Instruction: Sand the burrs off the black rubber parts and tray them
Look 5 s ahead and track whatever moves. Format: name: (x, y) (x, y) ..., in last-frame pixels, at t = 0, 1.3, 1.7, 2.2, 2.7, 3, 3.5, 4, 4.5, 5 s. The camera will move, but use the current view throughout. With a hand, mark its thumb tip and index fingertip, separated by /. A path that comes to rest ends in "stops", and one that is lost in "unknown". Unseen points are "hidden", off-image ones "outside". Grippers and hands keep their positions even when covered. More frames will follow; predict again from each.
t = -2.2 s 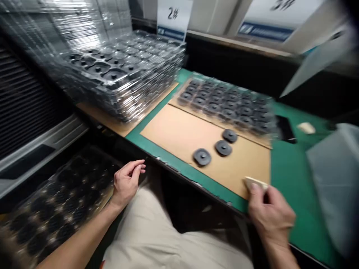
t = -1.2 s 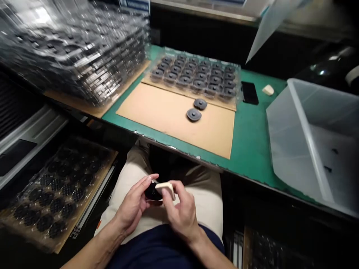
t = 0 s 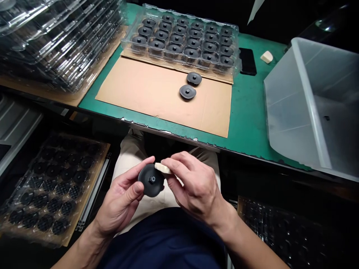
black rubber disc: (151, 180) (151, 187) (146, 169) (149, 191) (148, 172) (149, 188) (152, 170) (149, 180) (151, 176) (144, 169)
cream sanding block: (164, 170) (159, 180) (162, 180) (154, 187) (166, 180) (158, 182) (168, 169) (162, 174) (159, 173) (166, 169)
left hand: (144, 179)/(150, 159) (145, 172)/(158, 167) (134, 163)/(144, 151) (145, 171)/(160, 168) (137, 168)/(143, 155) (144, 172)/(158, 169) (143, 171)/(146, 153) (140, 172)/(149, 161) (143, 168)/(150, 157) (141, 179)/(135, 152)
right hand: (172, 172)/(162, 168) (167, 182)/(159, 180) (166, 181)/(170, 194) (164, 183)/(152, 181) (166, 178)/(169, 189) (165, 182)/(158, 180) (166, 171)/(168, 178) (164, 174)/(160, 173) (163, 175)/(162, 177) (163, 168)/(169, 180)

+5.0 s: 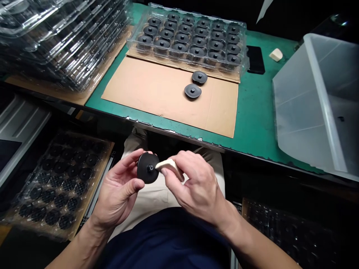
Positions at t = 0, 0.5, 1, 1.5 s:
black rubber disc: (148, 168) (153, 192) (155, 172) (151, 176)
cream sanding block: (170, 167) (157, 180) (201, 155) (226, 143)
left hand: (145, 177)/(139, 150) (145, 180)/(158, 169) (158, 172)/(158, 154) (154, 165)/(157, 159)
right hand: (167, 167)/(173, 179) (164, 180)/(158, 179) (199, 155)/(195, 153) (224, 143)/(221, 142)

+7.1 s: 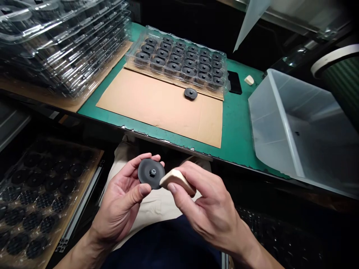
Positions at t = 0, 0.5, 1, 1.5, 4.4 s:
black rubber disc: (151, 173) (153, 175) (154, 175) (157, 179) (149, 175)
cream sanding block: (177, 180) (178, 181) (178, 186) (181, 177) (171, 189)
right hand: (175, 178)/(176, 190) (175, 181)/(176, 193) (176, 184)/(178, 197) (180, 181)/(178, 192) (169, 184)/(166, 184)

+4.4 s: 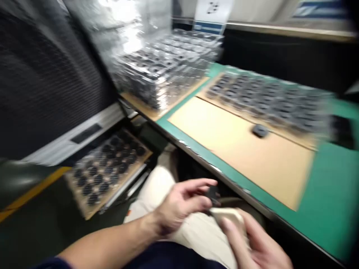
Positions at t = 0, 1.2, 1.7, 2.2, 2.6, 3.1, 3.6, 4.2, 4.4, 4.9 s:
black rubber disc: (212, 196) (215, 202) (219, 201) (212, 217) (211, 231) (216, 200) (207, 228) (216, 201) (214, 211) (222, 210)
cream sanding block: (230, 222) (236, 224) (233, 220) (231, 219) (219, 228) (237, 214) (213, 225) (237, 216) (230, 211) (229, 240)
left hand: (218, 202)/(217, 183) (214, 196)/(215, 186) (217, 205)/(215, 185) (215, 201)/(223, 208) (213, 202)/(220, 217) (213, 200)/(212, 182) (211, 200)/(215, 213) (215, 209)/(211, 181) (210, 211)/(212, 190) (218, 206)/(220, 189)
right hand: (230, 215)/(223, 214) (238, 218)/(237, 234) (233, 213)/(232, 229) (236, 223)/(225, 218) (232, 224)/(218, 217) (234, 211)/(232, 223) (227, 224)/(213, 215) (236, 214)/(233, 224) (234, 214)/(228, 219) (235, 219)/(228, 231)

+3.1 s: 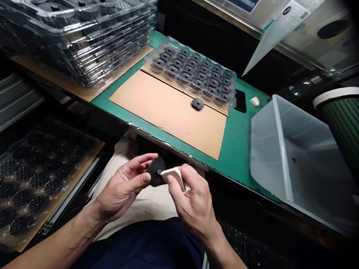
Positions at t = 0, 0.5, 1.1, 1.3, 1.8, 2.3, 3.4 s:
black rubber disc: (156, 172) (151, 199) (155, 173) (156, 182) (163, 178) (167, 177) (146, 136)
cream sanding block: (173, 177) (154, 195) (173, 179) (169, 177) (169, 201) (171, 200) (182, 135)
left hand: (153, 173)/(155, 156) (154, 173)/(160, 182) (153, 181)/(152, 155) (151, 184)/(156, 163) (157, 176)/(161, 160) (173, 183)/(171, 160) (145, 129)/(139, 129)
right hand: (171, 175)/(171, 186) (165, 189)/(154, 186) (172, 177)/(171, 187) (171, 178)/(168, 183) (173, 182)/(170, 193) (175, 181)/(169, 193) (184, 134)/(183, 125)

